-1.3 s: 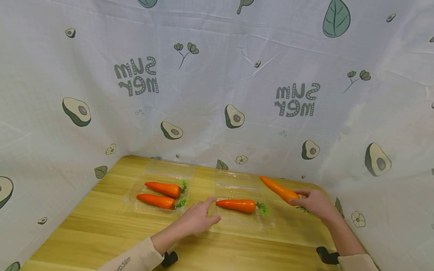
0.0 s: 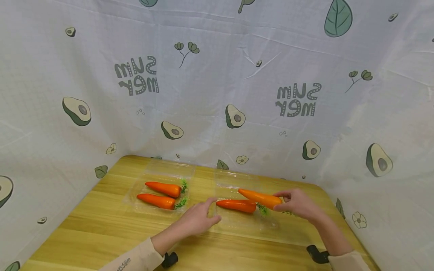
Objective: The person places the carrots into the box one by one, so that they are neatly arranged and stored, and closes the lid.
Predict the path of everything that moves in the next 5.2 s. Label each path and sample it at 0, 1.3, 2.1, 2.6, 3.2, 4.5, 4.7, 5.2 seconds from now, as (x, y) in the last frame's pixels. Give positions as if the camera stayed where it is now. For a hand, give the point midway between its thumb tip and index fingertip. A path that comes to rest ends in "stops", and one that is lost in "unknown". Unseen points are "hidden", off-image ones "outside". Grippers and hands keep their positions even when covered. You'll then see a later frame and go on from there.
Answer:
light orange toy carrot: (262, 199) (248, 207) (245, 215) (243, 216) (242, 217) (236, 218) stops
left hand: (228, 209) (228, 209) (228, 210) (228, 209) (228, 209) (213, 187) (205, 180) (184, 169)
right hand: (281, 204) (266, 211) (262, 217) (259, 218) (258, 213) (235, 187) (230, 185) (218, 180)

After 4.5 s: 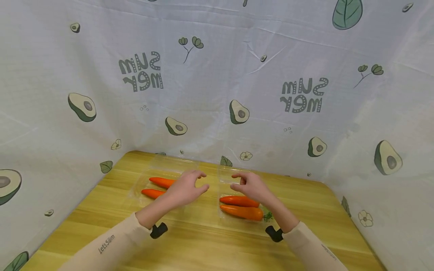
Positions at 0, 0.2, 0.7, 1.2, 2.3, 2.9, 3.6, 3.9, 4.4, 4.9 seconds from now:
left hand: (216, 183) (208, 176) (188, 165) (173, 160) (158, 158) (156, 164) stops
right hand: (238, 183) (233, 181) (221, 176) (213, 172) (206, 170) stops

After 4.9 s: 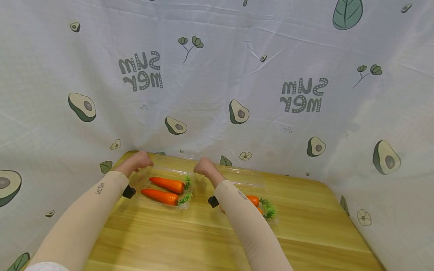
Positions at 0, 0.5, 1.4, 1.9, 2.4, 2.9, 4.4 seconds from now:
clear plastic clamshell box: (167, 182) (166, 182) (168, 176) (169, 173) (169, 172) (169, 173) (168, 179)
left hand: (157, 165) (156, 163) (153, 163) (155, 161) (153, 158) (155, 156) (151, 154)

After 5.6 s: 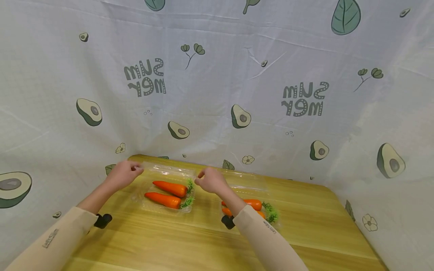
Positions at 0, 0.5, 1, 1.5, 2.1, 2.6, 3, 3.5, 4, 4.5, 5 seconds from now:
left hand: (149, 171) (148, 173) (145, 177) (145, 179) (145, 185) (145, 189) (142, 192) (141, 197) (140, 197) (141, 198) (141, 202)
right hand: (204, 181) (203, 184) (202, 186) (202, 188) (203, 191) (203, 192) (204, 192) (203, 203) (199, 210) (194, 215) (193, 216)

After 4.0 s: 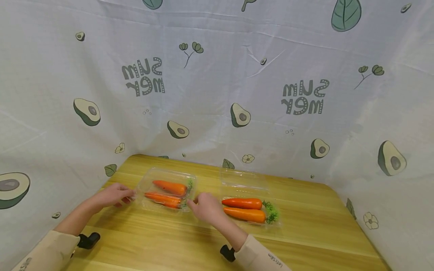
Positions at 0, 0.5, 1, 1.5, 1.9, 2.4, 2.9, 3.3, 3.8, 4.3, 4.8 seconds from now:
left hand: (140, 197) (140, 199) (140, 202) (141, 203) (142, 203) (141, 203) (141, 203) (141, 202) (141, 187) (155, 181) (181, 183)
right hand: (199, 210) (194, 214) (193, 216) (190, 214) (191, 214) (191, 215) (191, 215) (191, 213) (193, 211) (197, 214) (209, 207)

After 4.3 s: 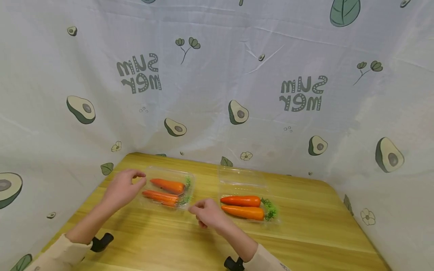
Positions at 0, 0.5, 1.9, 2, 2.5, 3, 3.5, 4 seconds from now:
left hand: (152, 179) (179, 182) (221, 186) (223, 185) (229, 183) (231, 178) (231, 175) (228, 176)
right hand: (195, 212) (207, 205) (248, 188) (250, 187) (259, 185) (267, 182) (272, 182) (274, 181)

